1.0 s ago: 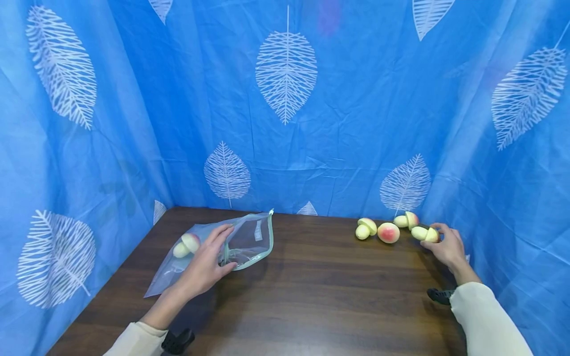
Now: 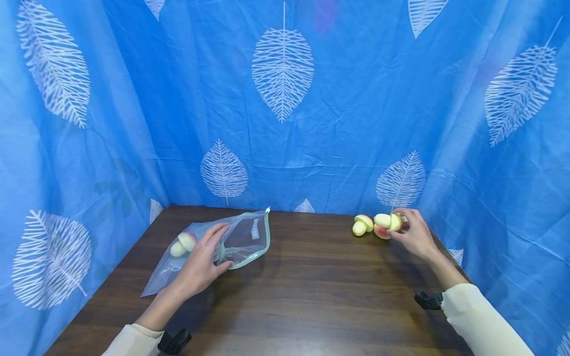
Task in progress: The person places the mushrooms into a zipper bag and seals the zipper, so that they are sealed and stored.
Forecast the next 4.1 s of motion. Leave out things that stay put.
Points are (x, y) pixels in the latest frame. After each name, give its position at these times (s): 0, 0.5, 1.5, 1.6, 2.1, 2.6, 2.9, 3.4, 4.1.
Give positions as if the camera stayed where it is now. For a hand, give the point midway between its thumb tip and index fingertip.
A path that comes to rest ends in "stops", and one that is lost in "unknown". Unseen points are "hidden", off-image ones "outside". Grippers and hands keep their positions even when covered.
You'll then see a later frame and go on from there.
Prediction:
yellow mushroom with red cap: (388, 222) (377, 223) (354, 225) (352, 225) (341, 227) (329, 227) (319, 227) (304, 226) (285, 226)
right hand: (394, 223) (380, 225) (357, 226) (355, 227) (345, 230) (332, 230) (321, 229) (306, 228) (286, 229)

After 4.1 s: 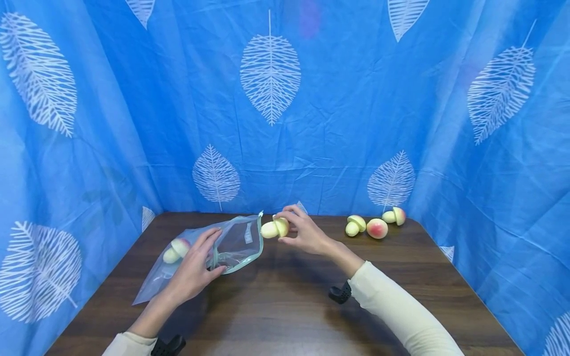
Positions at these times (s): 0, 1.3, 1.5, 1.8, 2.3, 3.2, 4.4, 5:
yellow mushroom with red cap: (276, 228) (250, 239) (249, 241) (247, 243) (229, 241) (196, 238) stops
right hand: (278, 231) (251, 241) (252, 243) (253, 244) (261, 242) (283, 233) (330, 216) (360, 211)

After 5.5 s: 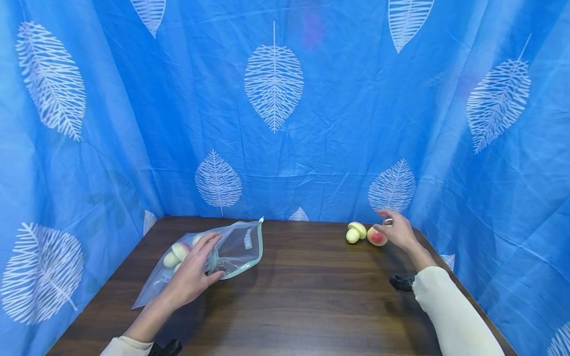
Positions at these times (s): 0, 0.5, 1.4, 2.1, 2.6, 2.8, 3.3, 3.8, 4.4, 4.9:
yellow mushroom with red cap: (377, 235) (377, 235) (382, 235) (377, 231) (366, 228) (356, 227) (336, 228) (316, 231) (296, 235) (272, 236)
right hand: (379, 219) (383, 230) (386, 236) (380, 232) (369, 229) (359, 229) (340, 231) (318, 234) (298, 239) (274, 241)

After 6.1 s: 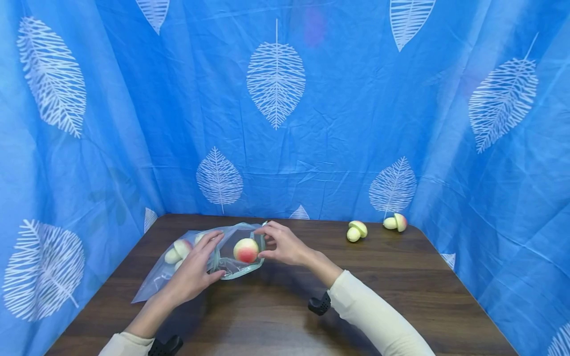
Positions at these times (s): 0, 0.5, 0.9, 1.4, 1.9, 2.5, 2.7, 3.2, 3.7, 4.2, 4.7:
yellow mushroom with red cap: (246, 251) (217, 247) stops
right hand: (257, 247) (269, 244) (282, 240) (305, 230) (327, 220) (354, 215) (360, 218) (359, 225) (363, 230) (360, 228) (352, 227)

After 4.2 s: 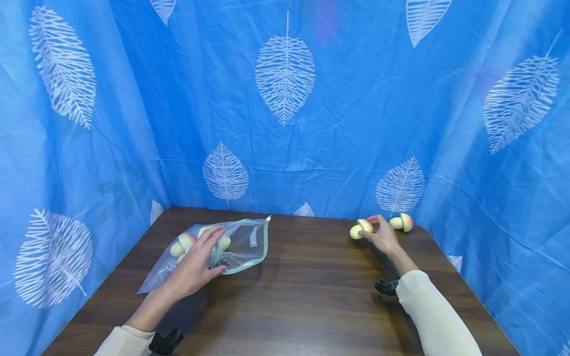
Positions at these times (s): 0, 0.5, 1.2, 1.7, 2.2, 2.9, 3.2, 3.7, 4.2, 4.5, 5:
yellow mushroom with red cap: (361, 229) (354, 229) (333, 231) (320, 233) (304, 233) (272, 233) (262, 237) (228, 246) stops
right hand: (366, 227) (358, 226) (337, 229) (322, 232) (306, 232) (274, 232) (263, 236) (264, 240) (272, 240) (288, 234) (314, 224)

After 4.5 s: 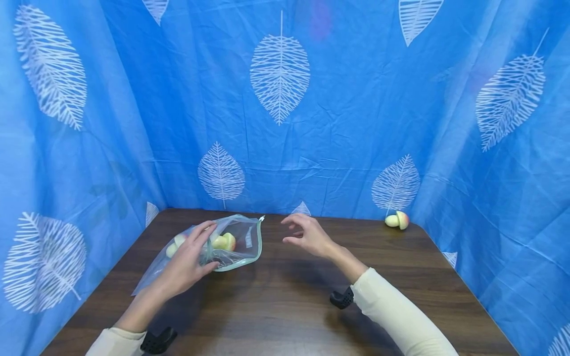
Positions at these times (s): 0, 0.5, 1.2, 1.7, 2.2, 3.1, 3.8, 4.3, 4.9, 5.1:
right hand: (284, 233) (310, 222) (330, 217) (346, 218) (365, 214) (400, 219) (400, 221) (404, 227) (401, 226) (398, 227)

